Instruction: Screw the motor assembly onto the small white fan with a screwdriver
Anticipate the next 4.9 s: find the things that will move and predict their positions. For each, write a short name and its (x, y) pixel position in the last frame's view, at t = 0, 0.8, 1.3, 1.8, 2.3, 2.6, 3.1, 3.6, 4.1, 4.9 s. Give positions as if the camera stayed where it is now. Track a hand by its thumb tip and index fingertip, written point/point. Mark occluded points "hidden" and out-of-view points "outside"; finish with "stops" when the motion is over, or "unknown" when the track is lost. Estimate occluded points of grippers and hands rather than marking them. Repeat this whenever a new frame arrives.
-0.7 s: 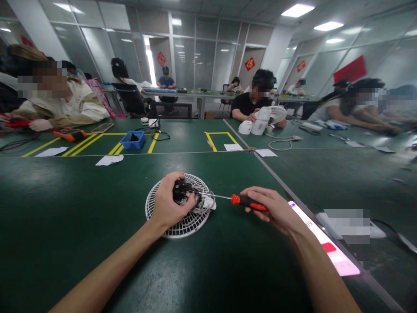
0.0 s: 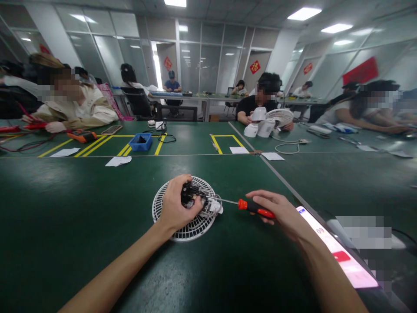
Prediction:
right hand: (250, 195)/(245, 197) (248, 197)/(249, 200) (249, 192)/(246, 200) (252, 192)/(253, 186) (250, 198)/(250, 191) (254, 191)/(246, 198) (253, 199)/(250, 197) (255, 198)/(249, 198) (256, 192)/(247, 199) (256, 210)/(254, 197)

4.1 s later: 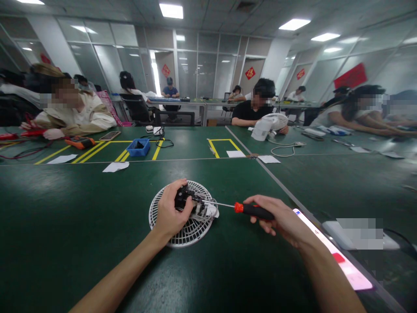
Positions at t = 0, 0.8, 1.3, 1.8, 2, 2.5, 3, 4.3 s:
red and black screwdriver: (243, 208) (243, 205) (244, 206) (243, 205) (244, 205) (244, 206) (243, 207) (250, 200)
right hand: (251, 195)/(243, 202) (250, 213)/(250, 200) (250, 203)/(248, 196) (253, 192)/(246, 196) (250, 197)/(248, 199) (250, 212)/(251, 199) (248, 211)/(245, 195) (257, 191)/(259, 181)

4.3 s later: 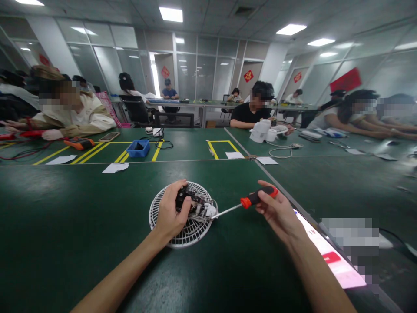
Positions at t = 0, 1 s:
red and black screwdriver: (249, 201) (247, 223)
right hand: (256, 191)/(258, 182) (236, 203)/(238, 195)

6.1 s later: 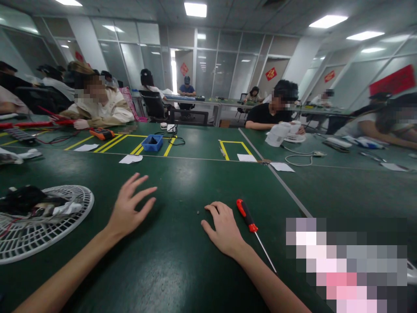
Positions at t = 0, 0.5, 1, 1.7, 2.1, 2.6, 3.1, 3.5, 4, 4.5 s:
white fan grille with motor assembly: (38, 220) (93, 207) (122, 199) (190, 204) (196, 206) stops
right hand: (205, 220)/(205, 210) (199, 224)/(205, 207) (190, 235)/(191, 213) (215, 223)/(208, 223) (189, 251)/(183, 253) (200, 238)/(191, 235) (199, 238)/(189, 233) (200, 237)/(191, 237) (199, 237)/(187, 231) (205, 236)/(190, 229)

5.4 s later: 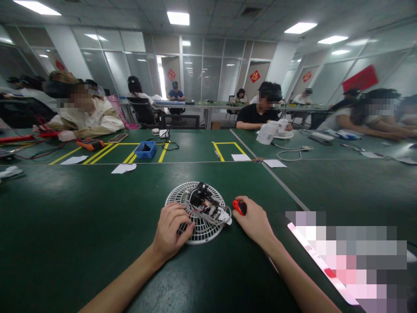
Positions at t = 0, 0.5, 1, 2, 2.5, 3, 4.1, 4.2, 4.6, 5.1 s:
red and black screwdriver: (253, 230) (252, 238) (250, 229) (243, 213) (240, 211) (239, 211) (237, 209) (236, 210) (238, 210) (230, 205)
tiny metal screw: hidden hidden hidden hidden hidden hidden (196, 220) (196, 220) (198, 221) (187, 213)
left hand: (191, 222)/(190, 222) (193, 222)/(191, 224) (193, 223)/(191, 225) (197, 228)/(197, 226) (197, 227)/(194, 227) (198, 228)/(193, 227) (195, 222)/(193, 221) (196, 223)/(193, 220) (195, 225)/(196, 222) (184, 216)/(187, 213)
right hand: (237, 209)/(235, 200) (239, 205)/(230, 203) (239, 198)/(241, 193) (249, 198)/(262, 196) (248, 195)/(262, 196) (247, 196)/(262, 196) (244, 196)/(258, 196) (245, 195)/(256, 197) (247, 193)/(255, 197) (241, 199)/(246, 198)

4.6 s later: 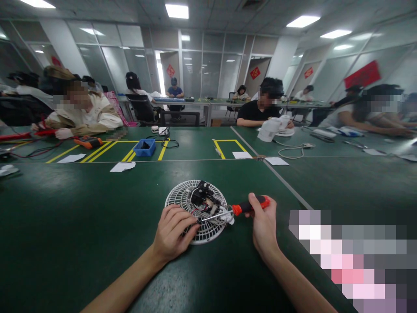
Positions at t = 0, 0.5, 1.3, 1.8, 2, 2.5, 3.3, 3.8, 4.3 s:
red and black screwdriver: (240, 209) (232, 204) (231, 233) (236, 238) (239, 236) (235, 233) (238, 235) (238, 236) (239, 232)
tiny metal screw: (199, 221) (189, 213) hidden hidden hidden hidden hidden hidden hidden
left hand: (197, 225)/(198, 221) (185, 215)/(188, 212) (179, 222)/(185, 219) (186, 224)/(192, 222) (187, 226)/(193, 223) (184, 225)/(190, 226) (186, 228)/(191, 230) (186, 230)/(192, 231) (184, 226)/(190, 222)
right hand: (250, 192)/(258, 196) (244, 198)/(249, 197) (244, 237)/(251, 244) (241, 250)/(249, 236) (241, 252)/(247, 233) (235, 226)/(239, 242) (236, 249)/(242, 234) (235, 228)/(238, 243) (237, 227)/(241, 239)

